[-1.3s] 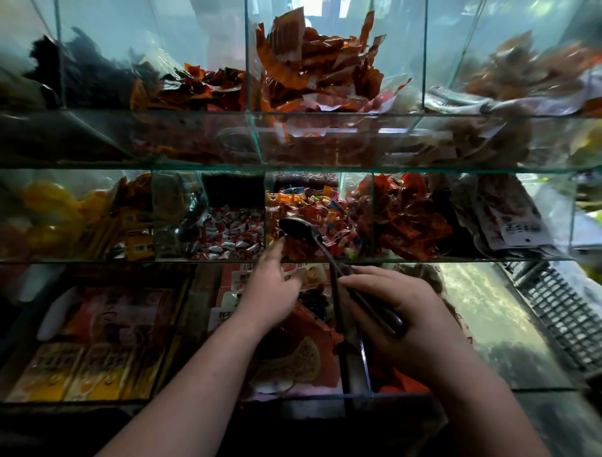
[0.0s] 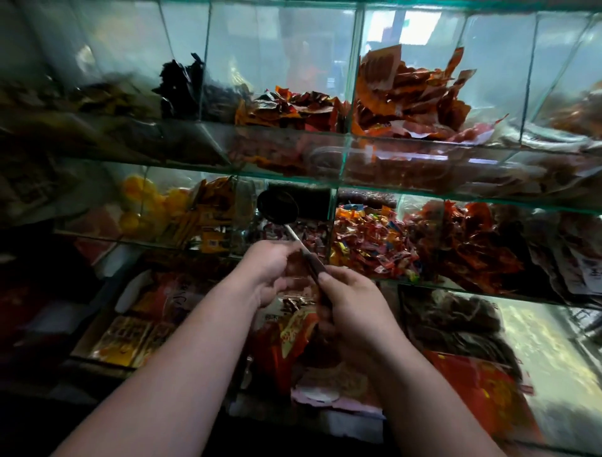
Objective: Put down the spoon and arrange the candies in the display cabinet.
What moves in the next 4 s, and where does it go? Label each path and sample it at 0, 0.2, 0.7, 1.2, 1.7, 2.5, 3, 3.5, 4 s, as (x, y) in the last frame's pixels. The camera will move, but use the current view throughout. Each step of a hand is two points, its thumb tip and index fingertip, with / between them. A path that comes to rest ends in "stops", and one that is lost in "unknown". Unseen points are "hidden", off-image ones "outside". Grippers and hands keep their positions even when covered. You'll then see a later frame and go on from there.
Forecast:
metal spoon with dark handle: (305, 251) (294, 233) (291, 234) hidden hidden hidden hidden hidden hidden
clear plastic lid: (404, 167) (404, 167) (404, 167) (404, 167) (407, 169) (403, 169) (409, 173) (377, 236) (373, 236)
left hand: (299, 241)/(310, 249) (256, 248)/(265, 251) (280, 253)/(286, 261) (425, 144)/(422, 112) (416, 151)/(430, 131) (417, 148)/(428, 131) (420, 176)/(428, 136) (334, 270)/(317, 238) (335, 262)/(327, 252)
right hand: (318, 277)/(311, 270) (296, 232)/(296, 238) (287, 236)/(291, 226) (476, 171)/(486, 165) (452, 163)/(456, 153) (449, 161)/(451, 156) (487, 162)/(449, 152) (422, 273)/(437, 259) (425, 272)/(441, 264)

